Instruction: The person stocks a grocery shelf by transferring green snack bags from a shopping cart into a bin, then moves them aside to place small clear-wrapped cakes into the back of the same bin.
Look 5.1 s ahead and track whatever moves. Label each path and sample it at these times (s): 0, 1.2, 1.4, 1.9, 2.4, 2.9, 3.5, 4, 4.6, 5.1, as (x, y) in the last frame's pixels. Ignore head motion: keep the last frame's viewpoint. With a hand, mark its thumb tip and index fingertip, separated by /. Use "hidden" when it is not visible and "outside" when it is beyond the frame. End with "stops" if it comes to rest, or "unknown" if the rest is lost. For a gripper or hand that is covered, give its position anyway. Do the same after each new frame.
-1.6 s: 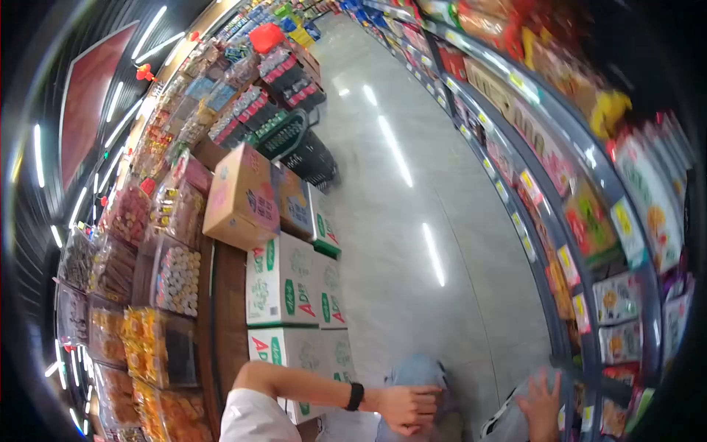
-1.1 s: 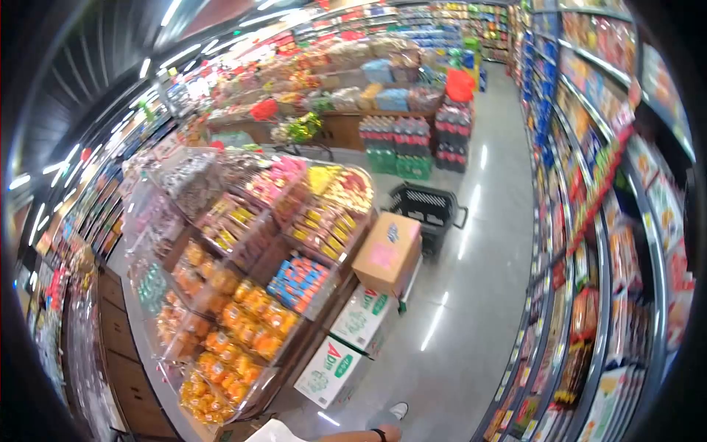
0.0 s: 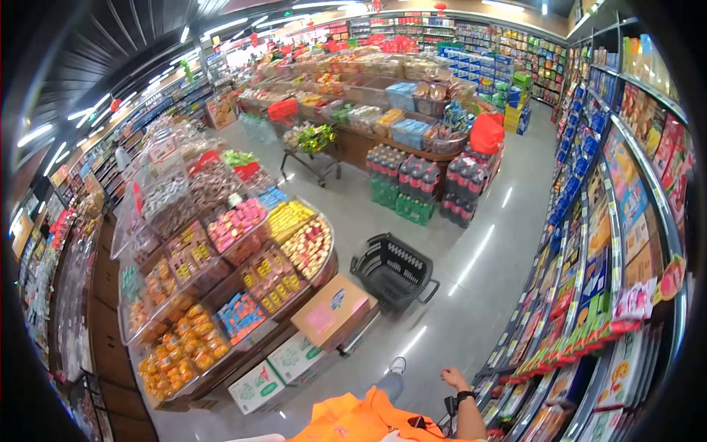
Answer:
left hand: (325, 407)/(325, 409) (440, 261)/(435, 267) (433, 247)/(430, 254) (412, 172)/(409, 174) (411, 201)/(410, 210) (359, 196)/(358, 202) (337, 169)/(338, 174) (312, 163)/(313, 167) (311, 124)/(312, 125) (318, 133)/(318, 131)
right hand: (442, 374)/(441, 374) (521, 236)/(521, 241) (508, 216)/(507, 219) (478, 190)/(478, 194) (424, 154)/(424, 158) (412, 160)/(413, 164) (367, 138)/(367, 140) (352, 131)/(353, 134) (340, 115)/(340, 117) (341, 111)/(340, 114)

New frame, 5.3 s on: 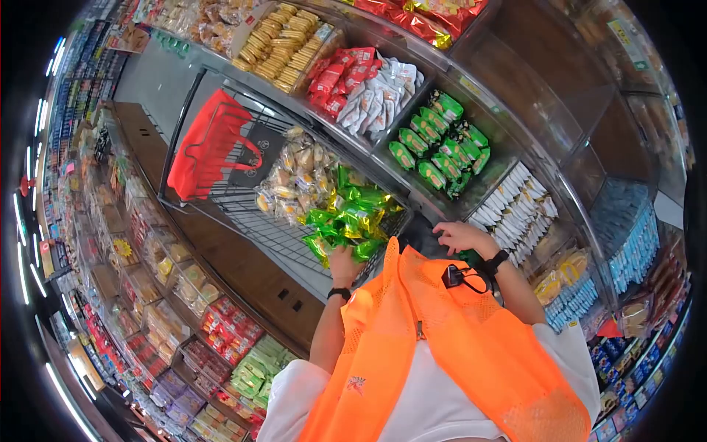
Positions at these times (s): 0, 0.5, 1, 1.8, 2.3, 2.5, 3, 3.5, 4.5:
green and gold snack bag: (335, 250) (329, 292) (309, 263) (562, 85) (556, 102) (553, 104) (566, 100) (548, 102) (561, 91)
green and gold snack bag: hidden (365, 202) (373, 217) (610, 164) (604, 160) (601, 160) (610, 160) (605, 160) (598, 159)
left hand: (363, 261)/(351, 251) (327, 291)/(327, 289) (309, 265)/(307, 258) (578, 93)/(559, 79) (564, 112)/(559, 96) (556, 114)/(553, 93) (574, 97)/(564, 87) (548, 109)/(548, 84) (549, 86)/(562, 79)
right hand: (441, 239)/(435, 233) (366, 235)/(351, 211) (391, 232)/(386, 195) (599, 196)/(621, 180) (595, 195)/(616, 176) (595, 194)/(614, 175) (598, 193)/(620, 179) (595, 190)/(619, 177) (594, 186)/(615, 172)

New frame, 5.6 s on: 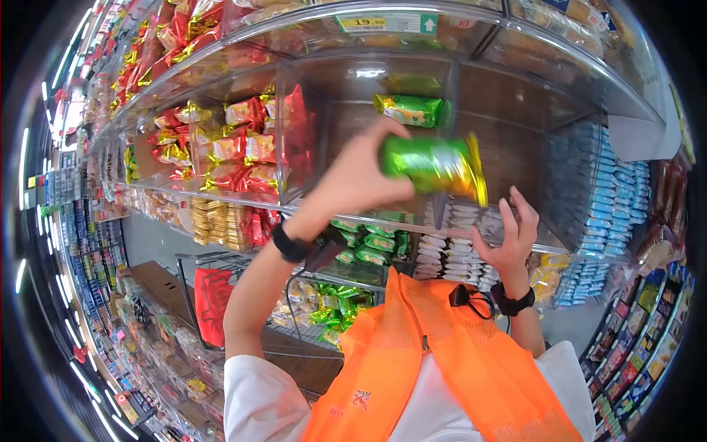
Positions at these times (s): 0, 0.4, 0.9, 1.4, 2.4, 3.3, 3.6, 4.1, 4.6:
green and gold snack bag: (433, 166) (403, 130) stops
green and gold snack bag: hidden hidden hidden hidden (327, 316) (299, 310) (311, 284) (369, 179) (395, 167)
green and gold snack bag: hidden hidden hidden hidden (320, 301) (284, 297) (328, 264) (530, 191) (506, 199)
left hand: (404, 181)/(405, 142) (387, 124)/(384, 117) (395, 116)/(384, 110) (294, 182)/(293, 158) (342, 317)/(330, 311) (302, 325)/(294, 307) (310, 306)/(305, 274) (368, 200)/(338, 156) (380, 165)/(388, 139)
right hand: (484, 223)/(499, 200) (488, 224)/(494, 202) (489, 228)/(491, 211) (488, 226)/(487, 209) (339, 301)/(317, 299) (295, 319)/(287, 286) (326, 292)/(337, 244) (524, 204)/(546, 180) (492, 216)/(531, 185)

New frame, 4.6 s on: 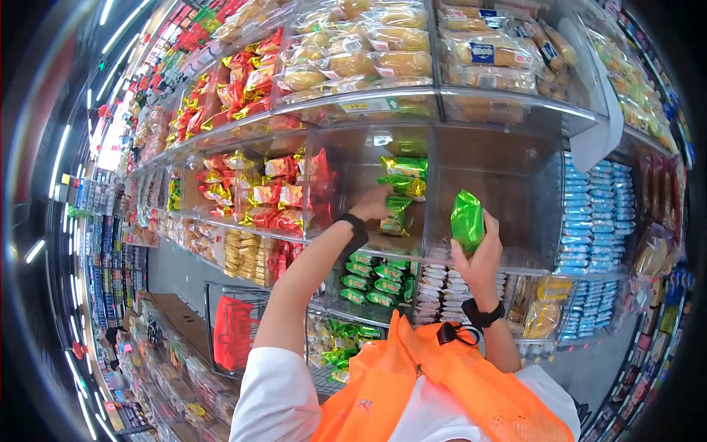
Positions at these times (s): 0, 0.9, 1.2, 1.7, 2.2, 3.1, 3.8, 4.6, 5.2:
green and gold snack bag: (395, 214) (405, 208) (401, 211) (410, 204) (400, 225) stops
green and gold snack bag: (467, 222) (458, 217) (455, 215) (449, 220) (430, 246) (408, 206) (411, 203) (409, 204) (375, 223)
left hand: (383, 213)/(391, 193) (391, 207)/(391, 208) (393, 196)/(393, 198) (397, 194)/(401, 193) (427, 243)/(423, 213) (395, 212)/(402, 196) (395, 228)/(411, 202) (398, 212)/(407, 196) (276, 310)/(278, 310)
right hand: (458, 237)/(487, 208) (449, 234)/(475, 207) (449, 233)/(474, 206) (446, 235)/(469, 208) (441, 250)/(455, 234) (445, 262)/(446, 248) (446, 261)/(450, 255) (446, 262)/(448, 261) (443, 254)/(445, 256)

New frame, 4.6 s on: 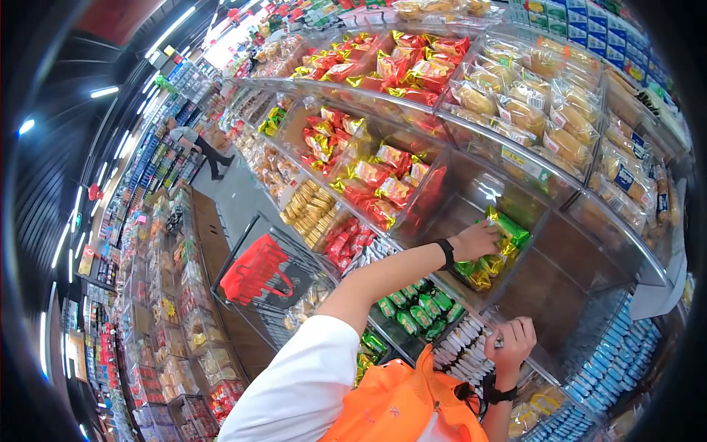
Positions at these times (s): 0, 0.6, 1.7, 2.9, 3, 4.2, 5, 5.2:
green and gold snack bag: hidden hidden hidden (351, 341) (354, 341) (321, 328) (443, 270) (461, 219)
green and gold snack bag: hidden hidden hidden (324, 355) (326, 354) (292, 334) (401, 284) (447, 198)
green and gold snack bag: hidden hidden hidden (340, 320) (339, 319) (311, 326) (457, 300) (532, 300)
green and gold snack bag: hidden hidden hidden (345, 312) (343, 312) (319, 320) (461, 337) (522, 334)
left hand: (477, 261)/(493, 253) (322, 282)/(322, 283) (323, 348)/(318, 337) (340, 340)/(335, 340) (342, 338)/(340, 341) (288, 332)/(299, 327) (395, 291)/(419, 268) (453, 195)/(464, 206)
right hand: (500, 330)/(502, 331) (500, 322)/(500, 325) (333, 344)/(340, 328) (343, 320)/(347, 306) (342, 319)/(346, 306) (316, 330)/(319, 313) (447, 353)/(464, 313) (514, 347)/(529, 319)

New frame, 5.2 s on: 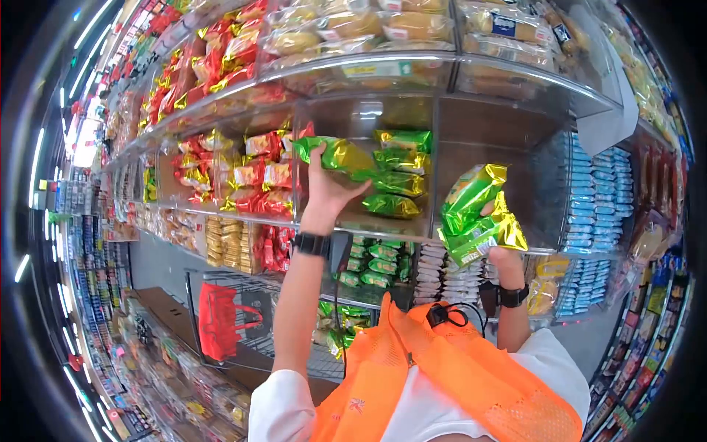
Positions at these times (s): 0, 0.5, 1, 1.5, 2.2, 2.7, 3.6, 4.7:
green and gold snack bag: (353, 160) (352, 140) stops
green and gold snack bag: (324, 151) (334, 142) (343, 153) (350, 160) stops
green and gold snack bag: (472, 197) (477, 191) (470, 200) (470, 197) (437, 211) (330, 183) (343, 176) (352, 174)
green and gold snack bag: (484, 235) (494, 229) (489, 235) (487, 236) (463, 246) (450, 225) stops
left hand: (325, 147)/(346, 148) (328, 134)/(341, 134) (322, 146)/(341, 144) (337, 158)/(346, 155) (394, 192)/(390, 175) (328, 181)/(324, 183) (346, 159)/(342, 172) (346, 170)/(342, 169)
right hand: (484, 254)/(481, 216) (498, 246)/(488, 209) (494, 251)/(486, 220) (506, 245)/(490, 215) (467, 280)/(453, 224) (450, 233)/(436, 198) (450, 238)/(436, 202) (448, 239)/(435, 206)

